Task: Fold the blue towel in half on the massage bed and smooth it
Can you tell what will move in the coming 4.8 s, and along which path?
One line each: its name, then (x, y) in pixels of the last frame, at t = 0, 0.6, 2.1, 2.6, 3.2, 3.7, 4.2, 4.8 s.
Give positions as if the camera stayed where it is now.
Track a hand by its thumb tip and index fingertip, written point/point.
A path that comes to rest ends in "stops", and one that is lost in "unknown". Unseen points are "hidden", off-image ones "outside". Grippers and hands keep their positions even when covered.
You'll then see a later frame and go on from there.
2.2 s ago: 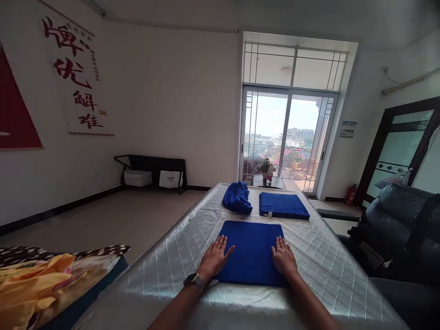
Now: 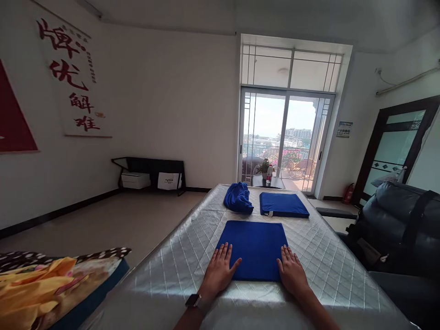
left hand: (241, 260)/(231, 245) (240, 262)/(230, 247) (236, 267)/(223, 250) (236, 266)/(222, 250) (235, 266)/(222, 250) (269, 257)/(262, 244) (259, 240)/(251, 233) (237, 236)/(227, 230)
right hand: (278, 261)/(281, 248) (279, 267)/(282, 253) (279, 268)/(282, 254) (276, 246)/(279, 237) stops

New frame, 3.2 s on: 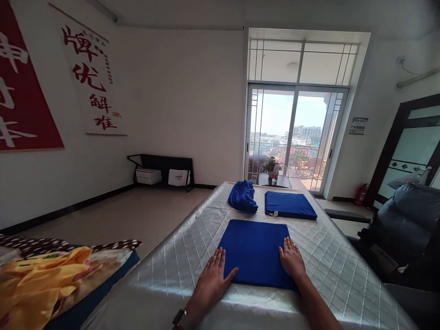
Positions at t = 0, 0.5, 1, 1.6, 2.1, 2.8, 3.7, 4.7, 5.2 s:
left hand: (236, 269)/(224, 251) (273, 262)/(266, 247) (262, 243)/(255, 234) (240, 237)/(230, 229) (239, 237)/(231, 230) (239, 238)/(230, 229) (285, 237)/(283, 227) (244, 226)/(239, 220) (244, 225)/(236, 219)
right hand: (281, 250)/(285, 240) (281, 250)/(285, 240) (281, 249)/(286, 240) (281, 249)/(285, 240) (280, 248)/(285, 240) (278, 233)/(282, 226) (279, 235)/(281, 226) (278, 232)/(282, 225) (278, 231)/(281, 225)

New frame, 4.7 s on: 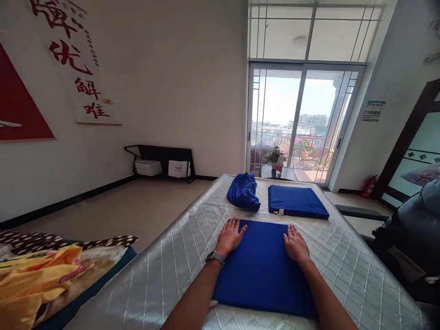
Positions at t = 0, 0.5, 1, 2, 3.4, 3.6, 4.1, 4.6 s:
left hand: (245, 228)/(238, 219) (244, 226)/(236, 219) (244, 227)/(236, 219) (281, 233)/(273, 225) (240, 228)/(231, 220) (240, 228)/(231, 220) (259, 230)/(251, 220) (272, 247)/(269, 235)
right hand: (285, 235)/(289, 226) (284, 234)/(288, 225) (283, 234)/(288, 225) (286, 235)/(288, 226) (285, 243)/(289, 233) stops

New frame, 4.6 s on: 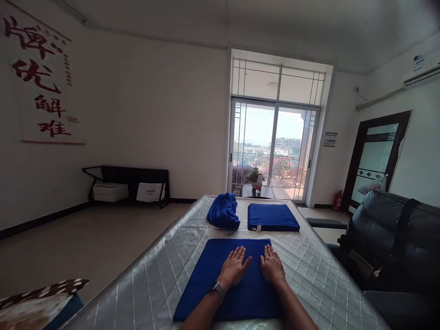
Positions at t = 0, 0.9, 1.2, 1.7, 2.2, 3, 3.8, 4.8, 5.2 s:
left hand: (249, 260)/(247, 250) (216, 263)/(208, 252) (218, 261)/(208, 251) (264, 277)/(260, 263) (210, 284)/(204, 267) (250, 292)/(248, 271) (211, 302)/(202, 279) (211, 300)/(196, 279) (211, 298)/(195, 279)
right hand: (262, 257)/(266, 247) (262, 269)/(266, 256) unknown

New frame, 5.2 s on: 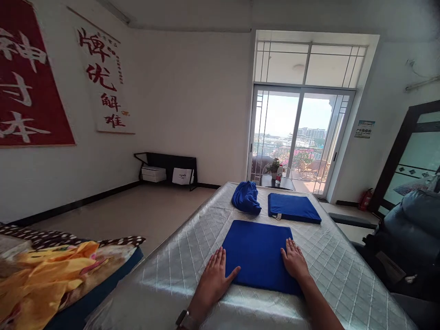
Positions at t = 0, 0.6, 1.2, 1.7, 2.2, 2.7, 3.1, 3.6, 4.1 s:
left hand: (239, 267)/(225, 250) (288, 254)/(282, 242) (247, 240)/(238, 232) (242, 239)/(233, 231) (241, 239)/(232, 231) (240, 239)/(233, 231) (245, 240)/(244, 232) (292, 234)/(292, 229) (261, 233)/(261, 226)
right hand: (283, 251)/(287, 241) (285, 252)/(287, 242) (284, 251)/(287, 241) (283, 251)/(287, 241) (280, 233)/(284, 227) (280, 235)/(284, 227) (281, 234)/(285, 228) (282, 240)/(283, 228) (282, 234)/(285, 228)

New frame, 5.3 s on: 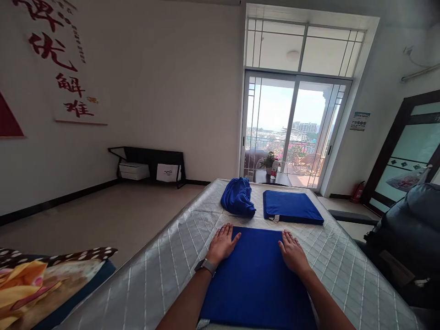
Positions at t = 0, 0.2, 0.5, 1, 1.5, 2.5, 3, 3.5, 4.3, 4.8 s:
left hand: (239, 235)/(232, 225) (248, 235)/(241, 224) (285, 270)/(282, 250) (235, 247)/(225, 235) (231, 247)/(222, 236) (232, 247)/(226, 233) (287, 273)/(280, 256) (230, 265)/(221, 248) stops
right hand: (280, 244)/(283, 233) (279, 247)/(283, 236) (279, 248)/(282, 236) (280, 246)/(284, 236) (281, 248)/(284, 236) (284, 266)/(288, 251) (285, 267)/(287, 252) (283, 266)/(287, 251) (285, 280)/(288, 262) unknown

